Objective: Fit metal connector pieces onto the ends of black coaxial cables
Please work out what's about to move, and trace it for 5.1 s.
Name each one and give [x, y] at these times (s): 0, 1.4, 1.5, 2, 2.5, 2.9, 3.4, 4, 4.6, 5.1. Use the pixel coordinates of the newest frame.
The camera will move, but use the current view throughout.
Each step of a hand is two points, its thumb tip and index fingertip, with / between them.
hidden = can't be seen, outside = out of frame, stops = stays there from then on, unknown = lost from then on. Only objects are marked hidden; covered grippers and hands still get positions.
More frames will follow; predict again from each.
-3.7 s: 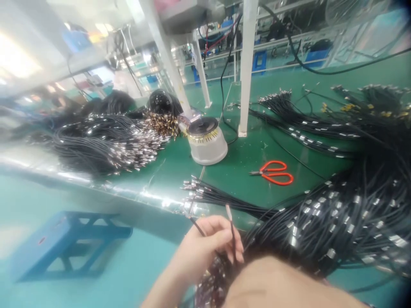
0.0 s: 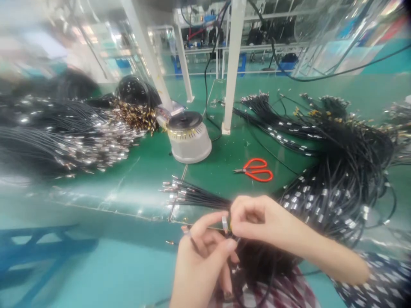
black coaxial cables with metal plugs: [229, 235] [235, 240] [235, 241] [226, 240] [226, 239] [224, 239] [222, 238] [222, 239] [201, 250] [222, 242]
small yellow tape piece: [230, 227] [235, 230] [235, 231] [230, 227] [227, 227] [226, 228] [222, 227] [222, 229] hidden hidden
small yellow tape piece: hidden hidden hidden hidden hidden hidden hidden hidden [218, 240] [217, 208]
left hand: [236, 236]/[226, 218] [241, 240]/[233, 219] [242, 241]/[235, 220] [227, 223]/[227, 220] [224, 221]/[221, 218] [233, 234]/[218, 231] [226, 229]/[225, 245] [230, 236]/[223, 249] [221, 228]/[232, 251] [241, 242]/[239, 250]
right hand: [229, 232]/[237, 235] [235, 230]/[243, 237] [236, 229]/[244, 237] [236, 222]/[237, 235] [231, 227]/[233, 234] [231, 228]/[235, 235] [223, 226]/[235, 240] [221, 232]/[225, 234] [234, 283]/[222, 286] [220, 226]/[226, 239]

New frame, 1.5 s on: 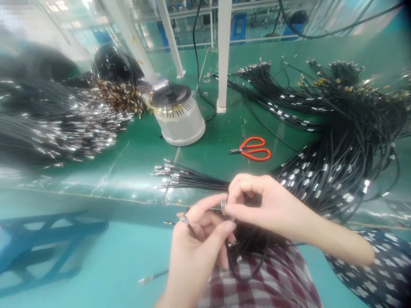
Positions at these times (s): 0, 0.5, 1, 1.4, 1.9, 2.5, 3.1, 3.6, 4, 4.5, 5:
black coaxial cables with metal plugs: [225, 220] [216, 220] [216, 219] [213, 219] [212, 218] [212, 220] [187, 231] [212, 222] [206, 217] [215, 219] [216, 219]
small yellow tape piece: [225, 210] [220, 207] [217, 208] [216, 208] [211, 207] [211, 210] hidden hidden hidden hidden hidden
small yellow tape piece: hidden hidden hidden hidden hidden hidden [204, 222] [206, 189] [221, 202] [216, 212] [215, 209]
left hand: [233, 220]/[227, 200] [217, 203]/[218, 200] [213, 202]/[212, 198] [224, 214]/[208, 211] [216, 209]/[216, 224] [221, 216]/[214, 228] [210, 208]/[223, 230] [231, 222]/[229, 229] [216, 215]/[216, 213] [217, 216]/[213, 196] [217, 217]/[214, 196]
right hand: [227, 209]/[235, 216] [226, 202]/[228, 214] [221, 207]/[223, 214] [221, 208]/[226, 215] [213, 207]/[224, 219] [211, 212]/[215, 214] [219, 264]/[206, 268] [209, 207]/[215, 219] [220, 205]/[227, 185] [217, 216]/[222, 185] [220, 215]/[223, 184]

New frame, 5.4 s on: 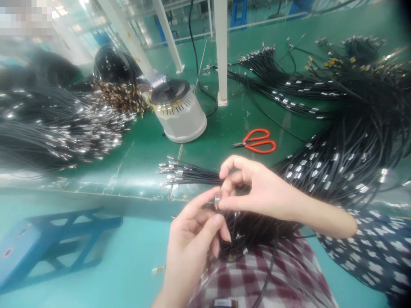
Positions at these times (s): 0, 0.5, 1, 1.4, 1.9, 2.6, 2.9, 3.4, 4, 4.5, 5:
bundle of black cables with metal ends: [194, 174] [194, 174] [194, 174] [194, 174] [194, 174] [194, 174] [194, 174] [197, 175] [191, 169] [177, 167] [188, 169]
black coaxial cables with metal plugs: [219, 214] [214, 222] [203, 218] [208, 220] [209, 220] [212, 218] [217, 224] hidden hidden hidden hidden
small yellow tape piece: [218, 205] [216, 210] [208, 206] [211, 208] [209, 211] [212, 212] [214, 218] hidden hidden hidden hidden
left hand: [221, 212]/[217, 191] [216, 204]/[216, 199] [203, 201]/[201, 197] [209, 207]/[205, 196] [215, 211]/[212, 223] [220, 218]/[214, 229] [224, 217]/[226, 236] [158, 222]/[157, 227] [184, 210]/[187, 217] [182, 162]/[183, 149] [212, 164]/[212, 174]
right hand: [221, 209]/[224, 181] [220, 211]/[222, 191] [216, 193]/[214, 193] [208, 208]/[216, 216] [210, 206]/[218, 218] [210, 212]/[218, 215] [209, 215]/[222, 220] [220, 183]/[219, 177] [224, 179]/[220, 179] [211, 185]/[212, 192] [215, 143]/[211, 151]

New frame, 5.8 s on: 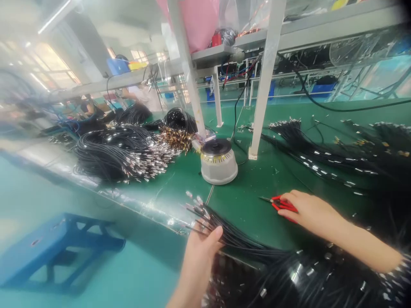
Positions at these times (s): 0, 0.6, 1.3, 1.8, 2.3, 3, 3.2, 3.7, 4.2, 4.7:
red-handled scissors: [281, 204] [284, 202] [307, 216] [319, 216] [332, 218] [336, 225] [337, 222] [332, 211] [346, 198] [341, 202]
bundle of black cables with metal ends: [215, 224] [217, 226] [232, 228] [233, 226] [241, 233] [243, 237] [243, 236] [245, 240] [251, 237] [269, 226]
left hand: [221, 225]/[216, 214] [225, 226]/[223, 221] [254, 223]/[252, 231] [253, 222]/[258, 239] [264, 228]/[267, 246] [267, 234]/[270, 253] [265, 234]/[267, 252] [271, 242]/[268, 253] [277, 239]/[269, 253] [274, 229]/[269, 237]
right hand: [284, 209]/[282, 205] [286, 209]/[281, 209] [284, 214]/[284, 210] [312, 208]/[322, 211] [329, 213]/[351, 218] [318, 221]/[344, 231] [318, 228]/[326, 224] [316, 220]/[332, 212] [300, 211]/[321, 210] [292, 207]/[309, 206]

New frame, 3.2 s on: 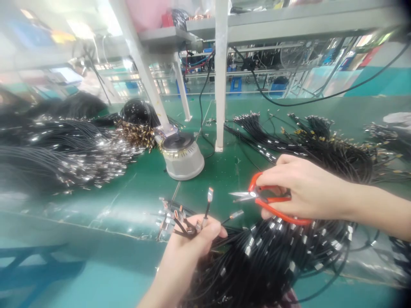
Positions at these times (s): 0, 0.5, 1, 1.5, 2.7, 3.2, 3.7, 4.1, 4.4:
red-handled scissors: [270, 198] [268, 190] [267, 178] [260, 181] [268, 189] [272, 185] [273, 183] [276, 186] [277, 188]
bundle of black cables with metal ends: [194, 229] [196, 232] [204, 227] [217, 214] [210, 209] [209, 214] [210, 207] stops
left hand: [217, 222]/[220, 238] [222, 228]/[220, 239] [228, 224]/[221, 238] [228, 215]/[223, 223] [221, 206]/[224, 218] [225, 222]/[225, 210] [218, 206]/[226, 202] [217, 205]/[218, 206] [220, 206]/[222, 208]
right hand: [258, 207]/[265, 202] [258, 200]/[269, 191] [239, 195]/[257, 191] [228, 194]/[245, 190] [242, 196]/[252, 192] [246, 191]/[256, 187] [250, 188]/[258, 186] [253, 192]/[263, 189] [254, 194]/[263, 191]

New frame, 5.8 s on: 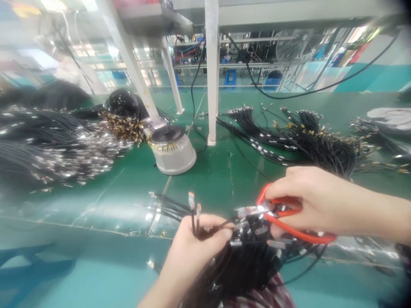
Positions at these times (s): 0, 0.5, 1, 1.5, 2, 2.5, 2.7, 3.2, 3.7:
red-handled scissors: [286, 214] [298, 228] [296, 232] [291, 237] [291, 237] [288, 230] [280, 209] [244, 185] [223, 197]
bundle of black cables with metal ends: [209, 226] [219, 233] [218, 237] [215, 239] [213, 239] [212, 239] [208, 232] [207, 201] [207, 202]
left hand: [230, 232]/[234, 233] [235, 240]/[242, 240] [235, 241]/[240, 242] [235, 243]/[239, 241] [233, 242]/[236, 241] [232, 241]/[236, 243] [231, 232]/[231, 237] [230, 209]/[222, 218] [233, 209]/[224, 215]
right hand: [270, 219]/[277, 219] [283, 225]/[309, 227] [286, 245]/[293, 247] [290, 262]/[295, 258] [289, 262]/[296, 260] [276, 244]/[287, 245] [264, 223]/[281, 217] [225, 199]/[227, 181] [223, 206]/[222, 199]

